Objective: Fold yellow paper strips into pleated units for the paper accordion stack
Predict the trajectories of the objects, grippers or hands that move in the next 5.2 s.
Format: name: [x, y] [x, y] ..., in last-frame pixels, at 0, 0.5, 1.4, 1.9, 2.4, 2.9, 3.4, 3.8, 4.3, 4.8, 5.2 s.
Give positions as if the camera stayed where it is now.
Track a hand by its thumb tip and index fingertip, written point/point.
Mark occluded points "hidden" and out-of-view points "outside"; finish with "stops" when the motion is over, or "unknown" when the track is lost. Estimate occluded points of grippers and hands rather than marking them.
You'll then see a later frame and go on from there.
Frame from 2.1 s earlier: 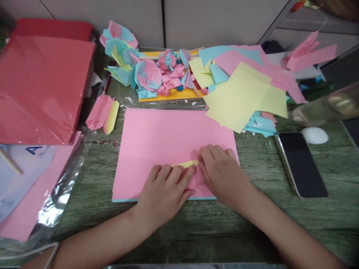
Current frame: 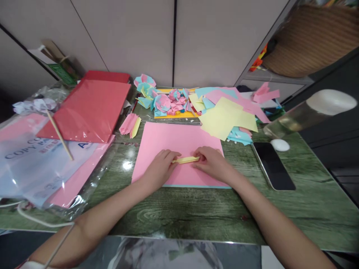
narrow folded yellow paper strip: [187, 159] [187, 158] [184, 161] [183, 159] [185, 159] [182, 161] [183, 164] [180, 165] [184, 165] [183, 162] [180, 169]
left hand: [176, 162]/[180, 157] [174, 159]/[177, 158] [176, 159]/[178, 163] [178, 164]/[178, 158] [177, 164]/[177, 161] [180, 168]/[179, 164] [179, 169]/[179, 166] [181, 167]/[177, 163] [182, 168]/[180, 165] [176, 159]/[179, 160] [183, 171]/[182, 173]
right hand: [193, 164]/[196, 159] [192, 165]/[190, 154] [193, 159]/[194, 163] [192, 161]/[195, 161] [190, 164]/[193, 159] [195, 166]/[192, 164] [190, 169]/[189, 167] [188, 165]/[190, 165] [185, 167]/[189, 171] [191, 158]/[193, 168] [186, 167]/[186, 171]

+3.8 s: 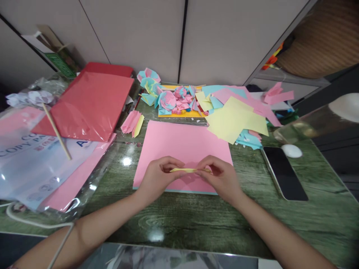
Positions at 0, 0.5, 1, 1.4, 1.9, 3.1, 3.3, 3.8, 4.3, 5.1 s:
narrow folded yellow paper strip: [187, 170] [191, 170] [190, 167] [186, 174] [190, 174] [190, 170] [191, 169] [194, 166] [189, 170] [192, 175]
left hand: [188, 172]/[183, 167] [189, 173]/[187, 170] [182, 164]/[185, 164] [190, 177]/[188, 179] [189, 177]/[188, 182] [188, 176]/[184, 181] [188, 175]/[184, 182] [186, 170]/[187, 177] [188, 175]/[184, 182] [184, 177]/[176, 185]
right hand: [196, 171]/[198, 171] [192, 173]/[196, 177] [199, 163]/[201, 173] [193, 173]/[193, 176] [191, 176]/[194, 181] [202, 166]/[206, 174] [200, 167]/[204, 173] [207, 162]/[211, 169] [199, 166]/[202, 172] [204, 178]/[207, 182]

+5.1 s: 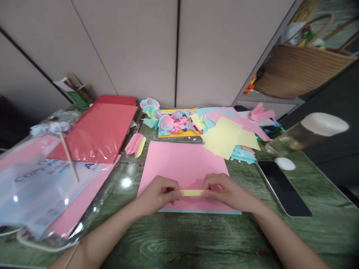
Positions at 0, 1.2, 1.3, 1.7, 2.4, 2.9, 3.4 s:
narrow folded yellow paper strip: [192, 193] [144, 145] stops
yellow paper sheet: [218, 139] [218, 139] [218, 139] [216, 139] [190, 177] stops
right hand: [201, 195]/[205, 200] [188, 148]/[190, 139] [202, 149]/[207, 136] [212, 152]/[215, 144] [209, 188]/[200, 187] [206, 197]/[198, 189] [203, 184]/[201, 183]

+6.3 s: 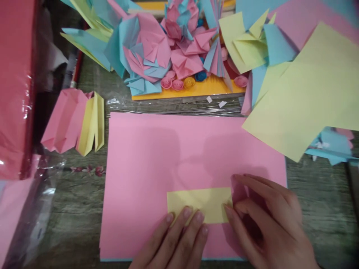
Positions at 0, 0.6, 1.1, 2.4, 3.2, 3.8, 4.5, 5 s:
yellow paper sheet: [200, 205] [201, 205] [201, 205] [201, 205] [199, 201] [200, 209] [200, 218] [202, 222]
left hand: [196, 257]/[204, 228] [195, 256]/[204, 229] [195, 255]/[205, 227] [199, 260]/[203, 224] outside/[207, 227] outside/[201, 229] outside/[176, 241] [174, 251]/[174, 237]
right hand: [233, 208]/[236, 212] [229, 210]/[233, 210] [230, 209]/[234, 210] [235, 209]/[237, 210] [232, 254]/[215, 241] [249, 257]/[234, 241] [222, 250]/[202, 241] [259, 250]/[247, 248]

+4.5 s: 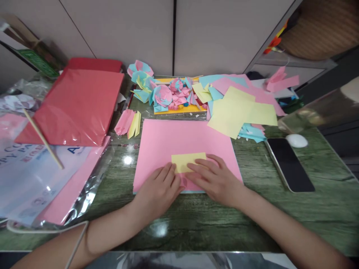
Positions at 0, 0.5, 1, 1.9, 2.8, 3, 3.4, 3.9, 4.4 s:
yellow paper sheet: [189, 162] [190, 163] [193, 167] [190, 176] [189, 187] [193, 183] [200, 169] [202, 195] [187, 168]
left hand: [182, 187]/[177, 177] [176, 180]/[176, 177] [182, 175]/[179, 172] [184, 162]/[182, 163] [195, 173]/[194, 166] [191, 169]/[191, 162] [181, 156]/[181, 150] [198, 183]/[198, 185] [181, 158]/[180, 158]
right hand: [202, 180]/[191, 176] [217, 171]/[213, 176] [211, 173]/[204, 167] [215, 169]/[216, 170] [196, 177]/[196, 178] [202, 172]/[201, 173] [213, 161]/[213, 163] [205, 182]/[205, 184] [225, 164]/[228, 165]

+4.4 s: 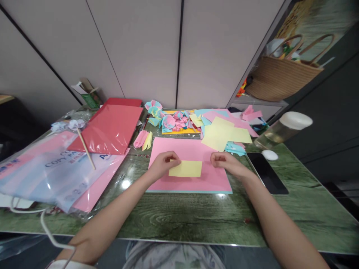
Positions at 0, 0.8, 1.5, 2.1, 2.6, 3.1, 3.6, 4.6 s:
yellow paper sheet: [186, 169] [190, 182] [189, 184] [200, 170] [192, 181] [194, 184] [186, 172] [190, 180]
right hand: [211, 165]/[214, 166] [195, 172]/[197, 175] [193, 174]/[195, 177] [206, 162]/[208, 164] [197, 173]/[198, 172] [198, 176]/[200, 178] [203, 164]/[203, 166] [196, 169]/[197, 172]

